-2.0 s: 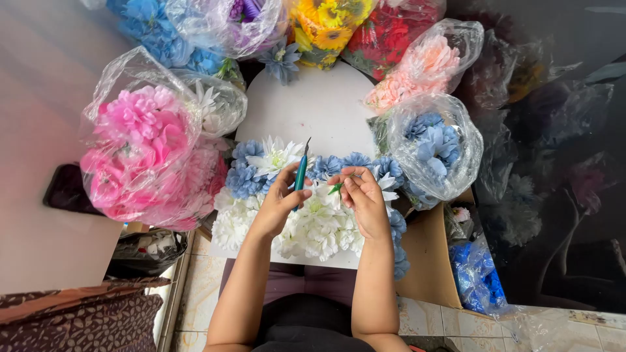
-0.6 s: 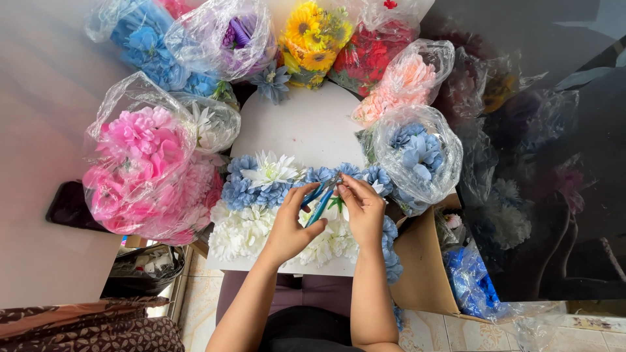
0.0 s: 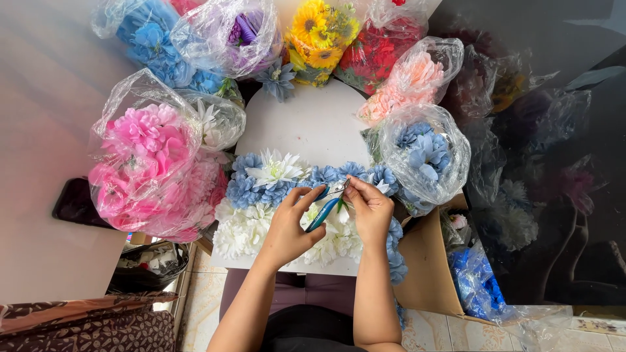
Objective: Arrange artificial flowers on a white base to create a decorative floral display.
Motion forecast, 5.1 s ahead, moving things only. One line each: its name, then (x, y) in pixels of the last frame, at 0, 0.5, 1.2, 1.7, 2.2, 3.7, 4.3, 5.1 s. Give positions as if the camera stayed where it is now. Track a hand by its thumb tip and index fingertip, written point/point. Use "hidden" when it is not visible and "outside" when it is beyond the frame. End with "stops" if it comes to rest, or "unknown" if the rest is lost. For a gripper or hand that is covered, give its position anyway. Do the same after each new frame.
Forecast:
right hand: (348, 188)/(350, 176) (346, 188)/(348, 177) (344, 188)/(347, 176) (344, 189)/(342, 184) (342, 190)/(343, 186) (343, 190)/(344, 188) (345, 190)/(346, 187) (346, 189)/(348, 185)

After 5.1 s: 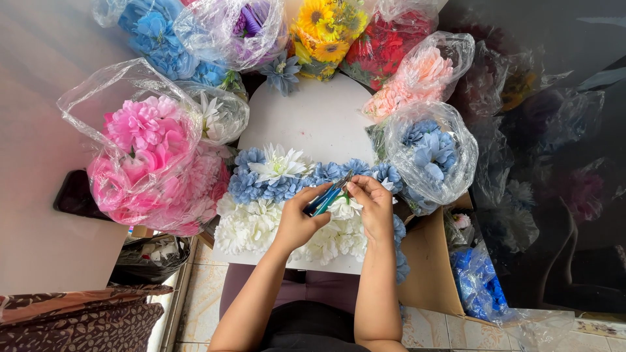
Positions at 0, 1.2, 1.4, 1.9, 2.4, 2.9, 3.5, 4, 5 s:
teal-handled cutting pliers: (330, 195) (332, 194) (330, 195) (331, 196) (327, 185) (383, 206) (375, 183) (319, 160) (228, 142)
small white flower with green stem: (345, 203) (350, 209) (349, 210) (352, 211) (358, 218) (423, 229) (410, 224) (384, 218) (323, 213)
left hand: (327, 216)/(331, 186) (333, 219)/(332, 186) (330, 219)/(332, 189) (337, 219)/(334, 190) (329, 206)/(327, 176) (373, 219)/(385, 193) (367, 201)/(373, 166) (317, 180)/(312, 149) (228, 158)/(223, 140)
right hand: (349, 185)/(352, 180) (352, 191)/(351, 187) (351, 191)/(350, 188) (353, 193)/(351, 189) (364, 199)/(363, 197) (435, 213)/(435, 212) (419, 206)/(417, 203) (388, 200)/(387, 188) (327, 198)/(328, 196)

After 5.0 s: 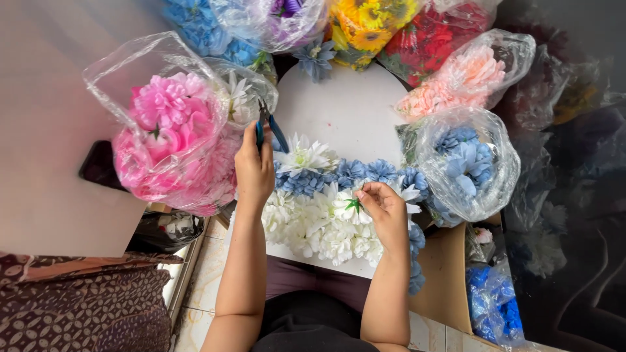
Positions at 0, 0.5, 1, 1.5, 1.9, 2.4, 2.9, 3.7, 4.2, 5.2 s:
teal-handled cutting pliers: (266, 123) (120, 100) outside (79, 149) outside (106, 124) (155, 117) (138, 119) (124, 121) hidden
small white flower with green stem: (353, 207) (314, 202) (262, 206) (252, 189) (245, 176) (267, 178) (282, 174) (275, 175) (240, 168) (289, 162)
plastic bag of pink flowers: (174, 142) (174, 142) (174, 142) (132, 159) outside outside outside outside (147, 144) (179, 138)
left hand: (265, 140)/(262, 121) (138, 115)/(116, 95) (18, 146)/(18, 132) (98, 154)/(100, 145) (15, 173)/(15, 163) (130, 131)/(123, 124) (165, 127)/(157, 115) (139, 105)/(123, 95) (228, 150)/(198, 98) (277, 140)/(261, 108)
right hand: (359, 193)/(361, 191) (317, 190)/(318, 187) (261, 191)/(261, 190) (179, 174)/(183, 171) (237, 157)/(240, 156) (262, 158)/(266, 158) (278, 155)/(281, 155) (273, 156)/(275, 156) (240, 154)/(242, 154) (291, 143)/(291, 144)

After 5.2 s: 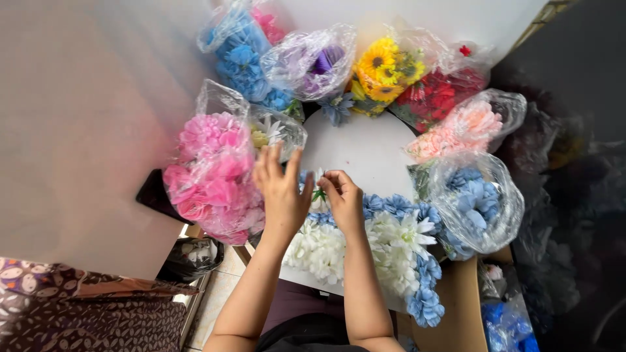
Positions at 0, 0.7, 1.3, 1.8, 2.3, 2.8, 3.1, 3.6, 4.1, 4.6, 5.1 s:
small white flower with green stem: (319, 197) (430, 242) (457, 243) (444, 241) (444, 240) (438, 239) (430, 243) stops
large spiky white flower: (411, 236) hidden hidden hidden hidden hidden hidden (418, 226) (420, 216) (414, 231) (424, 231)
left hand: (311, 176)/(301, 149) (423, 249)/(428, 240) (462, 239)/(459, 229) (438, 237)/(438, 231) (434, 239)/(438, 229) (428, 235)/(430, 230) (438, 226)/(439, 216) (407, 244)/(409, 228) (403, 220)/(405, 216) (407, 229)/(405, 229) (412, 243)/(415, 224)
right hand: (321, 179)/(321, 180) (438, 233)/(441, 227) (467, 253)/(459, 245) (458, 245)/(454, 239) (438, 238)/(442, 234) (440, 238)/(439, 233) (455, 246)/(457, 243) (426, 242)/(425, 229) (432, 239)/(431, 230) (443, 239)/(438, 230) (442, 240)/(442, 229)

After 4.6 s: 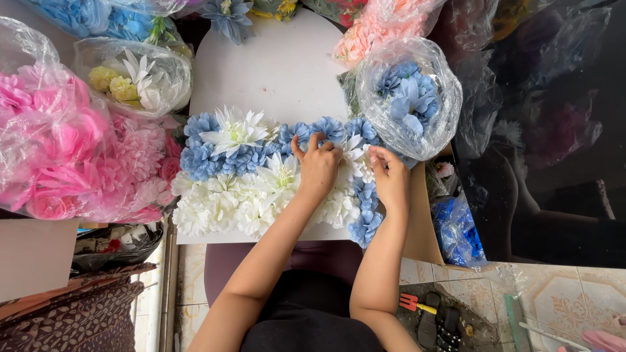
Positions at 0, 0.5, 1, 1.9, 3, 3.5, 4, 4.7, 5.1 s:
left hand: (341, 156)/(339, 156) (346, 170)/(345, 149) (312, 167)/(305, 144) (322, 160)/(317, 141) (276, 142)/(269, 130) (284, 159)/(278, 144) (290, 164)/(284, 145) (333, 168)/(335, 158) (364, 146)/(369, 139)
right hand: (374, 159)/(369, 150) (374, 160)/(373, 149) (363, 168)/(369, 152) (366, 166)/(374, 153) (395, 167)/(397, 155) (388, 170)/(389, 155) (388, 169)/(389, 156) (400, 188)/(401, 176) (382, 183)/(385, 170)

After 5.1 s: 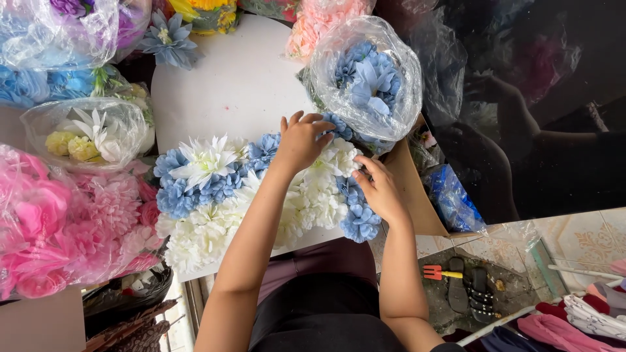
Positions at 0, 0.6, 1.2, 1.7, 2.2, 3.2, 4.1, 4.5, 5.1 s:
dusty blue flower: (350, 189) (350, 189) (349, 182) (352, 184) (354, 184) (404, 169) (321, 167) (263, 159) (280, 159)
left hand: (330, 140)/(333, 132) (306, 126)/(305, 114) (290, 134)/(286, 124) (266, 175)/(263, 163) (292, 165)/(285, 160) (353, 180)/(349, 176) (322, 184)/(319, 173) (278, 166)/(270, 164) (295, 172)/(284, 172)
right hand: (354, 172)/(355, 159) (360, 178)/(359, 166) (355, 187)/(358, 167) (350, 184)/(356, 172) (352, 185)/(360, 170) (414, 170)/(427, 160) (342, 174)/(346, 164) (294, 198)/(294, 185) (300, 186)/(307, 156)

